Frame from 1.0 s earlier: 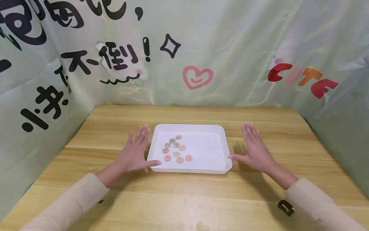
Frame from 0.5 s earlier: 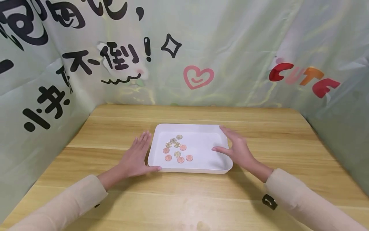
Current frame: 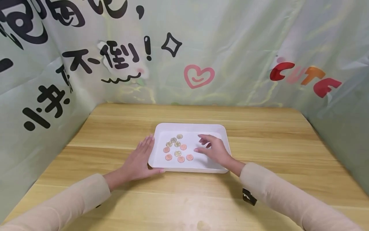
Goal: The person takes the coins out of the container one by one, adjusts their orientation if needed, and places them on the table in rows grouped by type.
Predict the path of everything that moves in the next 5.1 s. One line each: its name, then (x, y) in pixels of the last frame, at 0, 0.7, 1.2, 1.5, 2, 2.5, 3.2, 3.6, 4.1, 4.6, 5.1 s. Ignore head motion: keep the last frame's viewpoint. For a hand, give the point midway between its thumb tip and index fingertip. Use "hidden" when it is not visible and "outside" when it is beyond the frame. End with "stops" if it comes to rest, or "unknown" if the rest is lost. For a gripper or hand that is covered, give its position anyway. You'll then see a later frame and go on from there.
copper coin: (190, 157) (190, 157) (190, 157) (190, 156) (191, 155) (201, 146) (222, 138) (233, 138) (236, 143) stops
right hand: (200, 144) (192, 157) (192, 157) (192, 158) (196, 153) (206, 146) (229, 138) (239, 139) (242, 144) (242, 145) (237, 133)

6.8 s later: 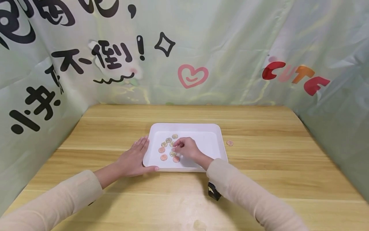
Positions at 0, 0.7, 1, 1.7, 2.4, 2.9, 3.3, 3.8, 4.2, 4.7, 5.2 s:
gold coin: (172, 154) (173, 153) (173, 152) (177, 148) (203, 141) (226, 143) (235, 152) (234, 156) stops
right hand: (176, 149) (175, 155) (175, 154) (182, 148) (209, 141) (232, 144) (241, 152) (240, 157) (240, 158) (235, 145) (207, 143)

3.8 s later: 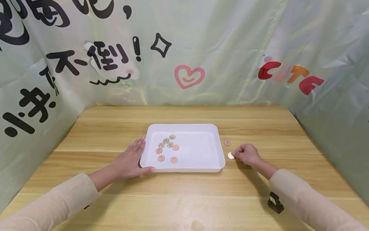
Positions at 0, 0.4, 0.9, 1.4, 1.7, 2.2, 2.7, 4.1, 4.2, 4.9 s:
copper coin: (174, 160) (174, 160) (174, 160) (174, 160) (174, 160) (174, 160) (173, 160) (194, 143) (197, 142) (224, 138)
right hand: (237, 157) (237, 157) (232, 144) (204, 144) (184, 150) (176, 156) (175, 161) (199, 144) (203, 142) (230, 138)

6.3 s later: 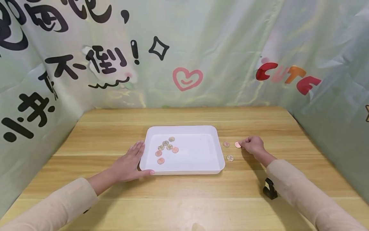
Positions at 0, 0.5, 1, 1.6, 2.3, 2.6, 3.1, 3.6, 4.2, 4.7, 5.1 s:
copper coin: (175, 150) (175, 150) (175, 150) (175, 150) (175, 150) (175, 150) (176, 150) (175, 149) (178, 149) (184, 142) (195, 138)
right hand: (245, 146) (246, 145) (239, 137) (221, 133) (190, 137) (181, 142) (178, 148) (178, 150) (182, 148) (190, 142) (201, 138)

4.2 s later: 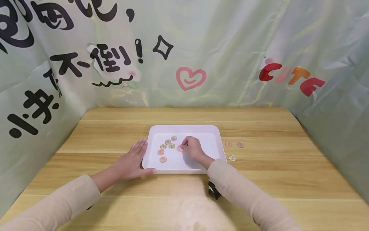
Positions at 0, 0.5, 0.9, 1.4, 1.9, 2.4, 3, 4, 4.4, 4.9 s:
copper coin: (180, 148) (187, 141) (198, 138) (217, 135) (239, 137) (250, 144) (253, 145) stops
right hand: (184, 147) (192, 141) (204, 137) (223, 135) (245, 138) (256, 144) (260, 147) (242, 137) (225, 135) (198, 138)

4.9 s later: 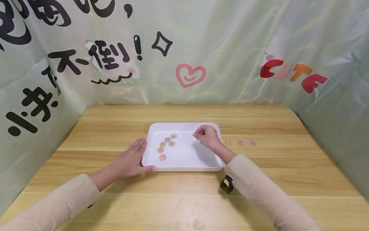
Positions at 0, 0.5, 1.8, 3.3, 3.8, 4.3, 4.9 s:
gold coin: (171, 144) (171, 144) (172, 145) (205, 140) (220, 141) (237, 147) (245, 155)
right hand: (198, 136) (181, 139) (176, 146) (211, 140) (227, 142) (244, 148) (253, 157)

